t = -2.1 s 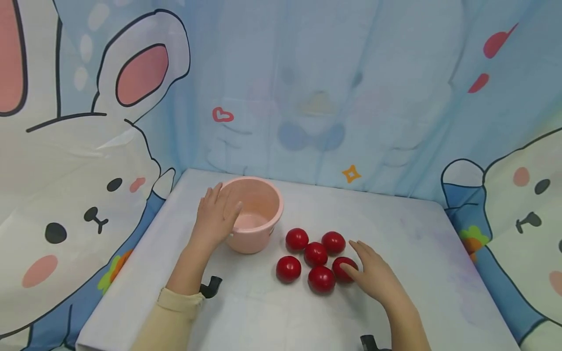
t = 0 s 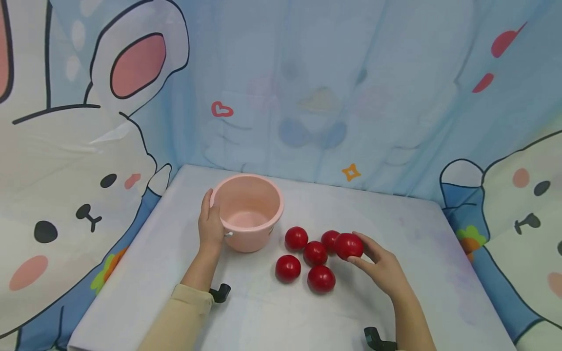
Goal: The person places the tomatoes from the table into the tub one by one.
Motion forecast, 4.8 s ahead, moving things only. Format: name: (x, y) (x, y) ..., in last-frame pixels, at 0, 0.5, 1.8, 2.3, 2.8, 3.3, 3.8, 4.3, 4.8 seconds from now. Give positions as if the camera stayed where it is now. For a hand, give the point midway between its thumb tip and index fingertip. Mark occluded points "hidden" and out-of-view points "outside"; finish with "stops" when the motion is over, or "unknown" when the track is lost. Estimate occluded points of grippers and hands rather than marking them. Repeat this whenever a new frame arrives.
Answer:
red tomato: (350, 247) (346, 237) (311, 206) (288, 192) (272, 188) (252, 192) (244, 196) (239, 203) (238, 207)
right hand: (364, 243) (362, 234) (329, 203) (308, 189) (292, 183) (271, 185) (262, 189) (255, 198) (251, 200)

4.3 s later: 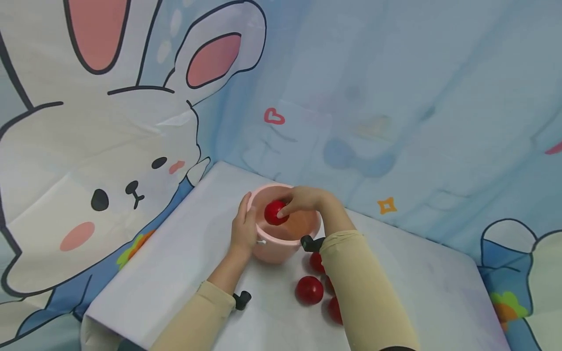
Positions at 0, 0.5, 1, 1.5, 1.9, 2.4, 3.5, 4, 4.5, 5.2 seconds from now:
red tomato: (277, 213) (270, 214) (269, 218) (295, 252) stops
left hand: (270, 197) (269, 197) (269, 197) (269, 197) (270, 198) (268, 199) (270, 200) (270, 200) (270, 200) (268, 210)
right hand: (292, 210) (286, 211) (287, 212) (287, 208) (293, 198) (326, 210) (374, 260) (399, 274) (397, 283) (395, 283)

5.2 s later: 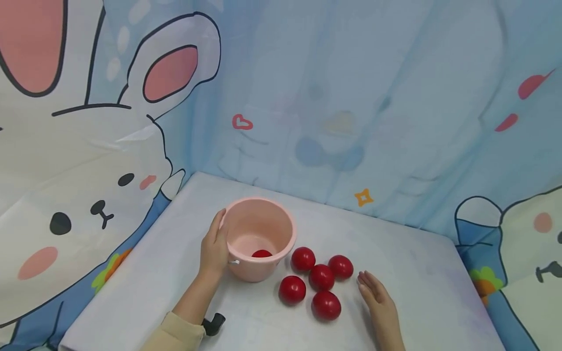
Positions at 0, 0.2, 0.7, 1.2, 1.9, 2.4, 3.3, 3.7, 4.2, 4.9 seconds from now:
red tomato: (341, 267) (341, 267) (341, 267) (341, 267) (341, 266) (345, 254) (347, 217) (333, 203) (299, 199) (268, 203)
right hand: (377, 272) (377, 272) (368, 264) (360, 261) (358, 262) (365, 252) (371, 217) (359, 202) (329, 196) (302, 197)

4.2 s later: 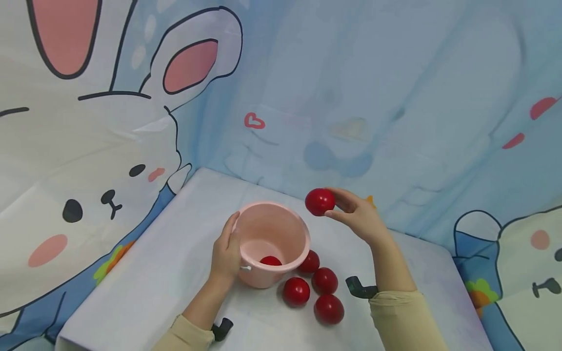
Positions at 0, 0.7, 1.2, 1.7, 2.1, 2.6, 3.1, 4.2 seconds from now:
red tomato: (320, 202) (289, 203) (268, 215) (251, 227) (249, 236) (265, 247) stops
right hand: (341, 200) (314, 199) (293, 210) (276, 222) (272, 231) (273, 229) (280, 217) (334, 247)

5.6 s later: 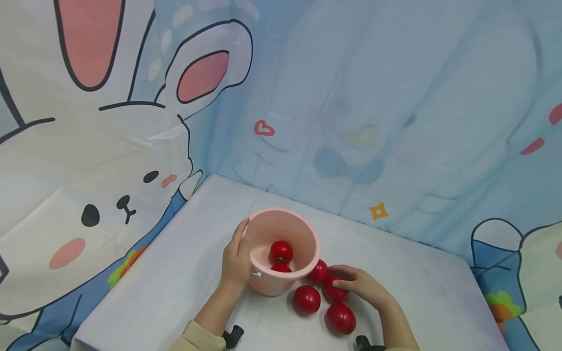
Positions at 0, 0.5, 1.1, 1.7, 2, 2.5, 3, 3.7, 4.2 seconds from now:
red tomato: (335, 290) (335, 289) (340, 278) (343, 266) (343, 260) (345, 246) (346, 228) (320, 217) (295, 212)
right hand: (343, 272) (344, 277) (350, 268) (354, 257) (355, 252) (358, 237) (358, 221) (333, 210) (306, 206)

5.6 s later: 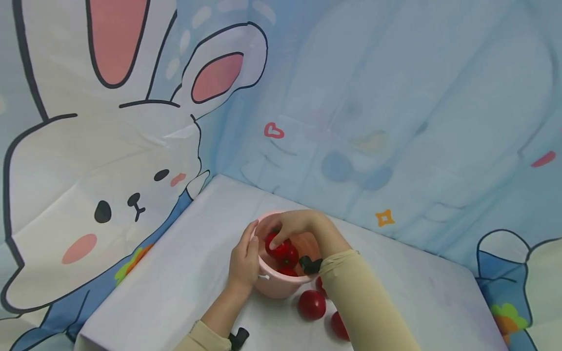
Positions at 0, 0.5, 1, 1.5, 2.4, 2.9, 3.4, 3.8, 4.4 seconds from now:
red tomato: (278, 245) (269, 253) stops
red tomato: (321, 286) (321, 286) (321, 286) (321, 286) (321, 286) (321, 286) (332, 285) (332, 285) (336, 281)
right hand: (284, 242) (284, 241) (297, 227) (335, 217) (349, 252) (343, 267) (340, 272) (341, 274) (343, 269)

